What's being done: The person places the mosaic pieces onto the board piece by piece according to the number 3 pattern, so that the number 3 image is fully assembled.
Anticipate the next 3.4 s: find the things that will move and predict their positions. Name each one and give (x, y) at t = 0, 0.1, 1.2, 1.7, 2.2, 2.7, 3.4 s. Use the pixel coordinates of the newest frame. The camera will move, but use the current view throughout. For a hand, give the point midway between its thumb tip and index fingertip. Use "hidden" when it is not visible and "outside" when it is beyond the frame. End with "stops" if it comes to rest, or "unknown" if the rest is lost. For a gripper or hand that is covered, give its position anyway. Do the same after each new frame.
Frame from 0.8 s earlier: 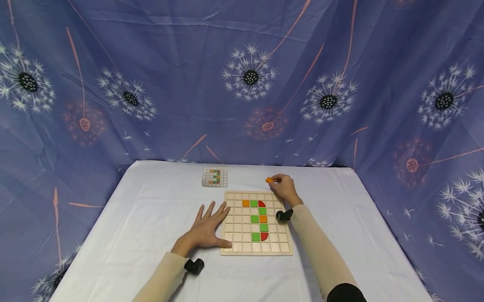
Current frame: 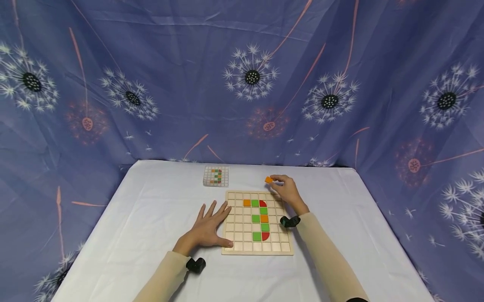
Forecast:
orange square mosaic tile: (268, 180) (269, 181) (263, 202) (258, 213) (252, 224) (248, 234) (247, 236)
right hand: (271, 181) (270, 182) (264, 204) (259, 216) (252, 227) (249, 237) (249, 240)

